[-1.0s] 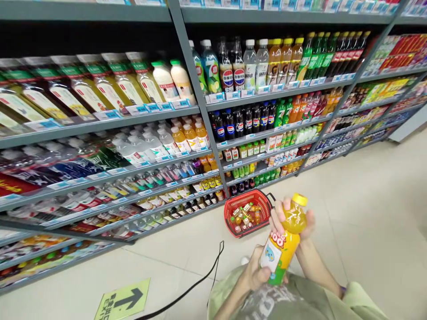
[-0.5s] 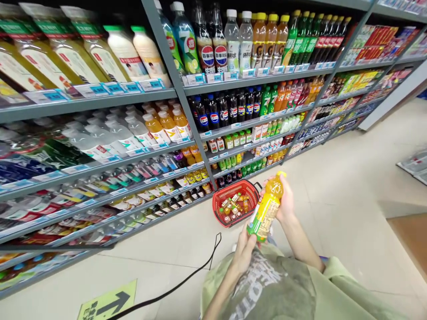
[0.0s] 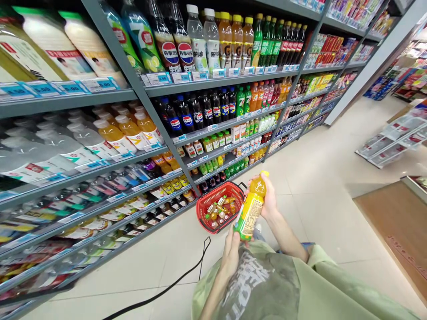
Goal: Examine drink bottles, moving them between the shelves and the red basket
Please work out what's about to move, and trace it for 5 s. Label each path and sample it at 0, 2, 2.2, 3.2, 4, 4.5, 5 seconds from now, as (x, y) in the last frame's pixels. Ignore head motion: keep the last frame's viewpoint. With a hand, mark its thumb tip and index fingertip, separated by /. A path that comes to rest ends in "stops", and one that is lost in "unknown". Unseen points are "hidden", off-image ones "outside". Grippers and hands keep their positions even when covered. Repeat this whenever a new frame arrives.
yellow Qoo orange juice bottle: (252, 207) (250, 211) (249, 212) (248, 212) (244, 224) (242, 218) (248, 216)
left hand: (235, 230)/(240, 219) (246, 245)/(238, 226) (247, 247)/(240, 228) (240, 251)/(244, 233) unknown

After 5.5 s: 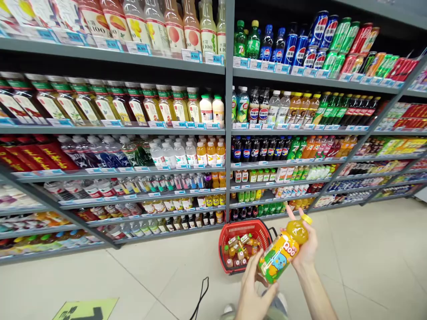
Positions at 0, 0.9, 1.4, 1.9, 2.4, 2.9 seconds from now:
yellow Qoo orange juice bottle: (284, 250) (349, 248) (296, 267) (309, 232) (336, 211) (310, 197)
left hand: (274, 284)/(260, 250) (319, 264)/(294, 221) (283, 265)/(231, 244) (300, 261)/(291, 236) (336, 228)/(321, 218) (300, 203)/(301, 209)
right hand: (303, 222)/(300, 207) (367, 233)/(361, 209) (297, 245)/(278, 210) (323, 212)/(316, 213) (341, 188)/(335, 191) (314, 179)/(317, 186)

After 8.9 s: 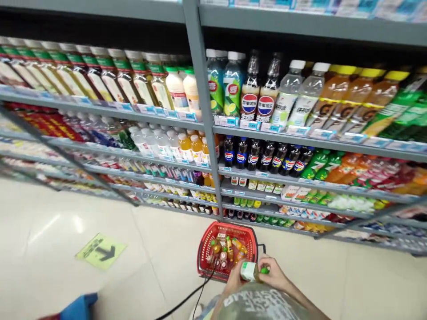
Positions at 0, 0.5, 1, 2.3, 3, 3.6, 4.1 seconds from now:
small green-capped juice bottle with white label: (252, 271) outside outside outside outside outside outside
right hand: (259, 278)/(258, 276) outside/(213, 316) outside outside outside outside outside

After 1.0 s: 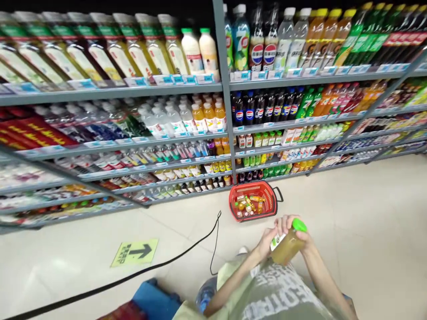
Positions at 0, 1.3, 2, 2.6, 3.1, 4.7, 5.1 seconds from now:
small green-capped juice bottle with white label: (288, 243) (287, 226) (283, 229) (282, 225) (278, 225) (302, 231) (328, 211)
left hand: (276, 227)/(280, 238) (289, 249)/(277, 217) (286, 253)/(274, 220) (284, 249)/(272, 219) (264, 231)/(281, 250) (297, 220)/(298, 213) (336, 217)/(336, 208)
right hand: (296, 232)/(287, 229) (298, 205)/(294, 210) (292, 205)/(286, 206) (295, 205)/(288, 205) (287, 208)/(285, 206) unknown

